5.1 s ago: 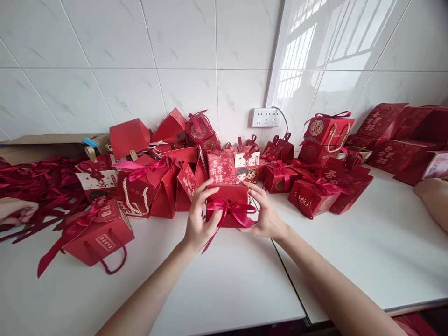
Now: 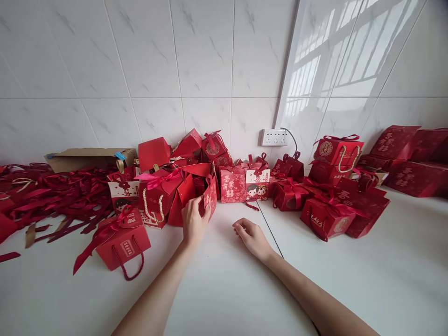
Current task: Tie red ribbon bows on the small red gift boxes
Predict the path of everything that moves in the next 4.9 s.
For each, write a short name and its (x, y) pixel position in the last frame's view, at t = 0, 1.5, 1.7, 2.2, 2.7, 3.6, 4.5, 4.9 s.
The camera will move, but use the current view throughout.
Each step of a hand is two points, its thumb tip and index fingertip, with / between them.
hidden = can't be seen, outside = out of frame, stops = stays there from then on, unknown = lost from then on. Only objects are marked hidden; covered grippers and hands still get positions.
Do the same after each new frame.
red floral gift box with gold characters and loop tab: (204, 194) (242, 242) (241, 246) (241, 248) stops
left hand: (206, 205)/(204, 198) (236, 226)/(236, 220) (237, 218)/(229, 210) (240, 226)/(248, 215) (239, 227)/(248, 214) (242, 222)/(238, 211) (243, 222)/(240, 229) (244, 222)/(241, 228)
right hand: (235, 225)/(234, 231) (247, 222)/(249, 224) (245, 225)/(248, 212) (249, 230)/(244, 222) (252, 229)/(249, 229) (251, 222)/(250, 224) stops

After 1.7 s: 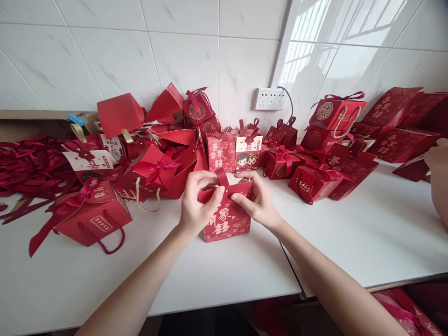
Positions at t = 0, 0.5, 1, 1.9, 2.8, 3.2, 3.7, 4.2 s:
red floral gift box with gold characters and loop tab: (227, 214) (226, 216) (227, 218) (227, 217) (227, 218) (227, 219) (227, 211) (238, 183)
left hand: (222, 186)/(213, 178) (226, 194)/(235, 182) (225, 195)/(235, 181) (228, 190)/(224, 179) (229, 190)/(226, 197) (230, 190)/(227, 196) (222, 188)/(224, 183) (229, 201)/(218, 179)
right hand: (231, 193)/(235, 179) (236, 197)/(230, 190) (239, 196)/(235, 197) (238, 190)/(237, 192) (238, 191)/(237, 194) (238, 191)/(236, 193) (241, 184)/(241, 178) (268, 164)/(268, 167)

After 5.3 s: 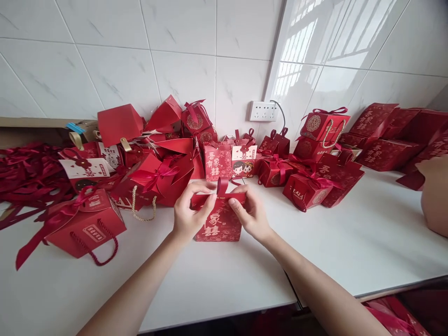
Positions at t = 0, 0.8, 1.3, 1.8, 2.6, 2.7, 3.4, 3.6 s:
left hand: (214, 194)/(211, 194) (221, 200)/(211, 205) (219, 200)/(228, 197) (219, 201)/(228, 197) (220, 198)/(227, 195) (219, 198)/(226, 194) (221, 196)/(211, 181) (220, 195)/(212, 185)

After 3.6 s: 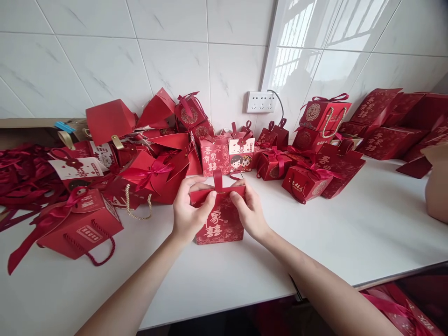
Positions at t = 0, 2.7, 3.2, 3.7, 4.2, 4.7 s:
red floral gift box with gold characters and loop tab: (218, 218) (226, 196) (229, 192) (227, 193) (234, 197) (230, 198)
left hand: (215, 191)/(206, 181) (203, 211)/(212, 190) (201, 221)/(209, 194) (200, 183)/(215, 189) (219, 222)/(211, 180) (209, 213)/(201, 177)
right hand: (231, 192)/(233, 196) (239, 178)/(230, 184) (253, 173)/(249, 178) (257, 167)/(245, 174) (255, 173)/(249, 177) (244, 183)/(239, 177)

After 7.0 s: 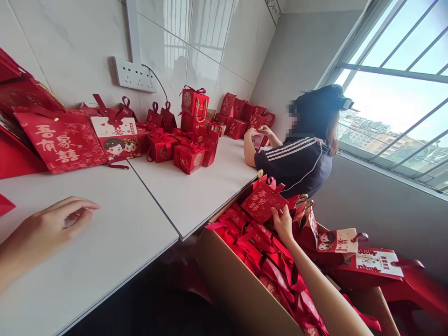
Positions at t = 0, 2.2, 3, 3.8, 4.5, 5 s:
red floral gift box with gold characters and loop tab: (264, 202) hidden (245, 200) stops
red gift box with gold rope handles and ribbon: hidden outside (81, 200) (88, 196) (89, 190) (86, 196)
right hand: (273, 207)/(275, 208) outside (111, 184)/(111, 160) (111, 155)/(123, 183) (111, 164)/(125, 174) (141, 151)/(150, 159)

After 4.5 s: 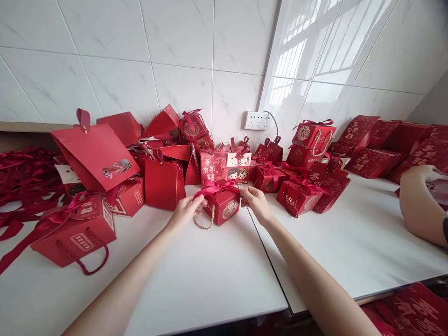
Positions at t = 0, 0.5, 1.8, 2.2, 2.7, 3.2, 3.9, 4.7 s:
red gift box with gold rope handles and ribbon: (222, 203) (219, 207) (219, 207) (217, 239) (210, 241) (216, 238) (216, 240) (216, 243)
left hand: (206, 195)/(206, 203) (180, 185)/(181, 191) (152, 118)/(152, 145) (216, 231)/(203, 226) (204, 223)/(205, 226) (208, 221)/(208, 227) (205, 220)/(203, 223) (212, 226)/(206, 227)
right hand: (239, 188)/(244, 197) (260, 180)/(265, 188) (264, 132)/(260, 156) (223, 214)/(217, 223) (217, 224)/(216, 226) (219, 221)/(224, 227) (218, 225)/(216, 224) (212, 238)/(218, 234)

